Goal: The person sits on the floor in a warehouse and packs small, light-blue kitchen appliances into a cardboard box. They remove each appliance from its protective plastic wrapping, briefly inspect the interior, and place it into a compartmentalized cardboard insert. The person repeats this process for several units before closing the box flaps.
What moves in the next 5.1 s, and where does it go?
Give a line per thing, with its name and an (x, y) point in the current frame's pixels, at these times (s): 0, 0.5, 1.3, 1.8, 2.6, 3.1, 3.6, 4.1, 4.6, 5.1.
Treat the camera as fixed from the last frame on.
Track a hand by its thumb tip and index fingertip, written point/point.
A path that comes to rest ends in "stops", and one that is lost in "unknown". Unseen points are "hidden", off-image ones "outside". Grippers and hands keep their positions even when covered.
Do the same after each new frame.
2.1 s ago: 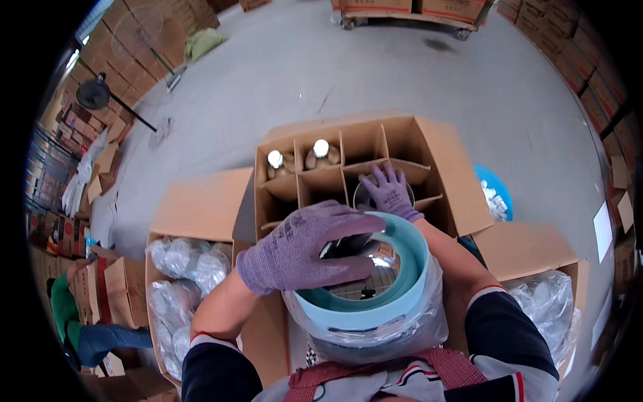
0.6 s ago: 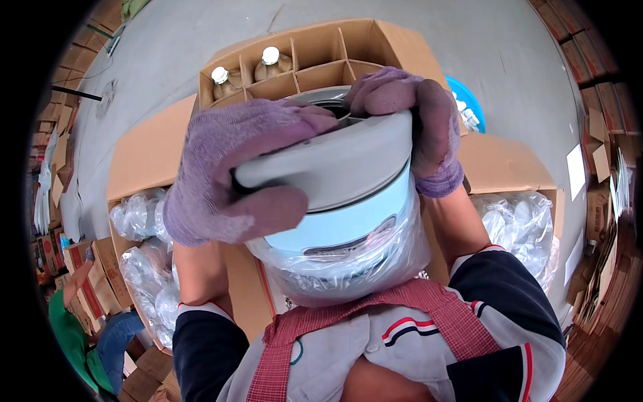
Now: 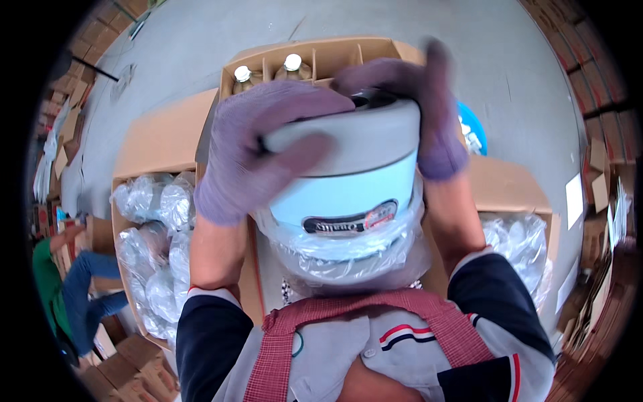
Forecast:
light-blue thermos shell in plastic bag: (344, 213) (355, 203) (385, 311) (412, 313) (358, 190) (141, 296) (167, 257) stops
gray thermos base cap: (344, 129) (355, 117) (451, 298) (491, 321) (319, 243) (160, 336) hidden hidden hidden hidden
light-blue thermos shell in plastic bag: (148, 197) (148, 197) (148, 197) (148, 197) (148, 197) (148, 197) (148, 197) (158, 207) (110, 228) (362, 282)
gray thermos base cap: hidden hidden hidden hidden hidden hidden hidden hidden (63, 273) (330, 230)
left hand: (260, 119)/(298, 67) (300, 110)/(321, 81) (465, 362)/(480, 364) (441, 380)/(493, 380) (294, 233)/(286, 209) (178, 311)/(169, 306) (164, 258)/(166, 263) (174, 195)/(171, 186) (85, 231)/(77, 211) (224, 238)/(220, 197)
right hand: (448, 64)/(359, 70) (467, 48)/(364, 64) (461, 273)/(473, 220) (495, 288)/(511, 259) (455, 116)/(440, 113) (231, 197)/(230, 195) (277, 178)/(272, 169) (204, 217)/(181, 198) (202, 210)/(184, 187) (477, 253)/(435, 146)

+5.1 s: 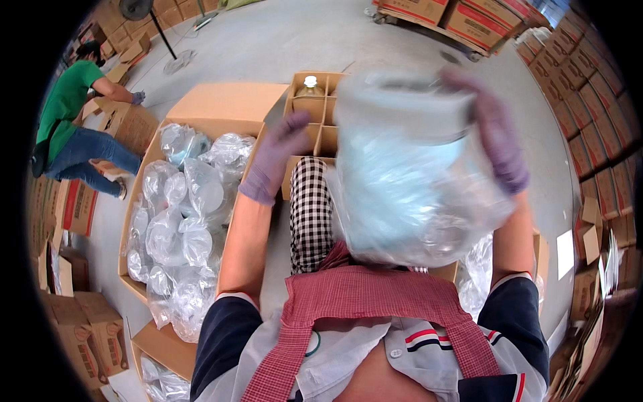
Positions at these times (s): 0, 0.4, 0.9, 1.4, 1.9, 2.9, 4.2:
light-blue thermos shell in plastic bag: (407, 176) (403, 179) (389, 179) (386, 179) (392, 188) (369, 180) (373, 193)
gray thermos base cap: (407, 106) (420, 112) (411, 114) (405, 78) (406, 112) hidden (407, 87)
silver glass thermos liner: (353, 92) (353, 92) (353, 92) (353, 92) (356, 94) (415, 105) hidden
left hand: (309, 138)/(312, 118) (323, 188)/(333, 179) (401, 93)/(412, 93) (386, 71)/(392, 63) (361, 88)/(356, 78) (391, 97)/(413, 87) (392, 83)/(392, 79)
right hand: (467, 99)/(448, 76) (434, 109)/(423, 109) (436, 98)/(423, 114) (434, 80)/(415, 75) (419, 110)/(415, 107) (430, 103)/(414, 92) (436, 83)/(421, 74)

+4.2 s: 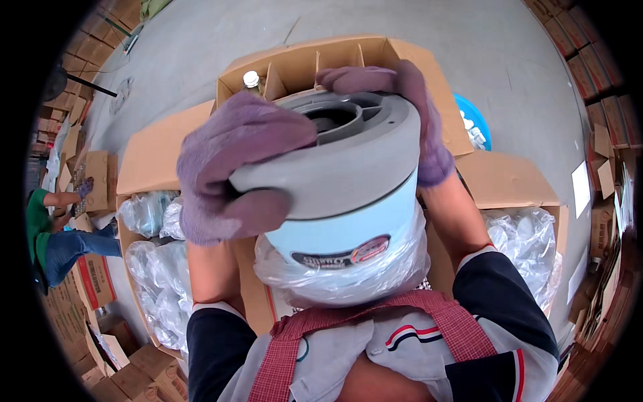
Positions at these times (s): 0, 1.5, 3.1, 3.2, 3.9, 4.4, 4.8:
light-blue thermos shell in plastic bag: (344, 239) (354, 221) (373, 283) (371, 272) (319, 245) (241, 243) (146, 263)
gray thermos base cap: (332, 146) (348, 149) (396, 299) (397, 273) (300, 161) (189, 310) (136, 318)
left hand: (276, 213)/(294, 133) (292, 135)/(320, 94) unknown
right hand: (401, 95)/(364, 72) (442, 69)/(357, 101) (465, 329)/(441, 283) (461, 304)/(441, 253) (365, 156)/(360, 116) (311, 131)/(300, 114) (225, 227)/(224, 214)

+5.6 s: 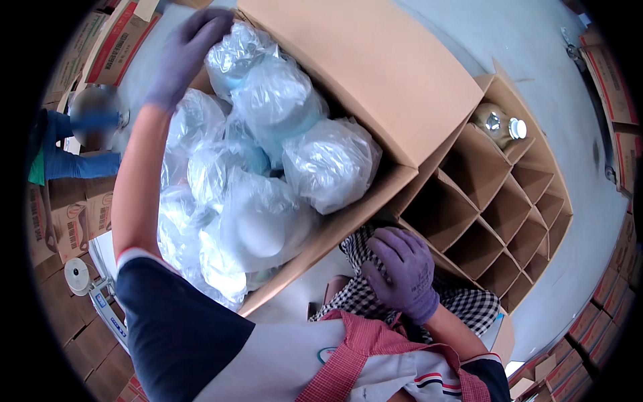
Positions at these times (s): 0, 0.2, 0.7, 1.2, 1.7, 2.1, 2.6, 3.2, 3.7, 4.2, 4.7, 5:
light-blue thermos shell in plastic bag: (237, 56) (228, 51) (157, 79) (501, 399) (463, 377) (477, 359) (501, 338) (482, 322) stops
gray thermos base cap: hidden hidden hidden hidden (515, 375) (532, 366) (567, 341) (574, 233) (537, 246) (532, 239) (527, 232) (571, 240)
silver glass thermos liner: (500, 127) (500, 127) (500, 127) (500, 127) (500, 127) (500, 127) (500, 127) (500, 127) (572, 177) (588, 339) (508, 326) (508, 326)
left hand: (232, 42)/(237, 39) (264, 66)/(269, 56) (150, 55)/(157, 26) (412, 342)/(439, 307) (496, 377)/(529, 336) (519, 390)/(549, 364) (573, 331)/(596, 309) (599, 121)/(591, 115) (579, 175)/(609, 174) unknown
right hand: (367, 266)/(373, 243) (368, 271)/(369, 247) (391, 278)/(397, 264) unknown

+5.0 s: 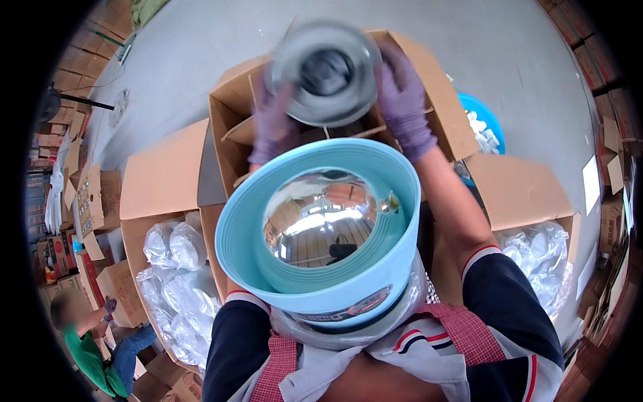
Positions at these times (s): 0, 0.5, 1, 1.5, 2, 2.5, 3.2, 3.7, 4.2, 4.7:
light-blue thermos shell in plastic bag: (327, 256) (350, 285) (351, 300) (347, 266) (363, 307) (422, 344) (405, 250) (189, 305) (152, 301) (155, 280)
gray thermos base cap: (325, 73) (324, 248) (338, 271) (317, 237) (352, 325) outside (346, 295) (206, 380) (130, 323) hidden
cardboard box with dividers: (321, 116) (321, 116) (321, 116) (321, 116) (321, 116) (321, 116) (321, 116) (321, 116) (311, 139) (346, 144)
left hand: (292, 90)/(278, 63) (262, 376)/(280, 208) (309, 353)/(290, 236) (221, 230)/(244, 181) (303, 335)/(312, 307) outside (296, 299)/(292, 275) (195, 325)/(182, 313) (169, 306)/(166, 303) (154, 280)/(153, 279)
right hand: (378, 67)/(380, 48) (452, 130)/(378, 146) (442, 208)/(374, 200) (477, 156)/(330, 139) (392, 335)/(344, 280) outside/(452, 396) (540, 154)/(506, 135) (138, 200)/(134, 178) (270, 210)/(259, 199) (394, 205)/(381, 186)

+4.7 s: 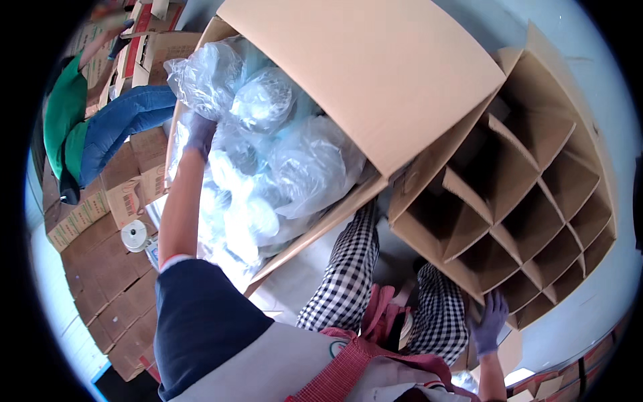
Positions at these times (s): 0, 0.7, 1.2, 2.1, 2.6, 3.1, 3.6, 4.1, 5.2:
light-blue thermos shell in plastic bag: (213, 80) (180, 309) (180, 309) (180, 309) (180, 309) (180, 309) (180, 309) hidden hidden
cardboard box with dividers: (507, 196) (570, 286) hidden (222, 312) (173, 337) (204, 254) (225, 236) (216, 292) (264, 253)
white foam sheet: hidden hidden hidden hidden (176, 390) (268, 360) outside outside hidden

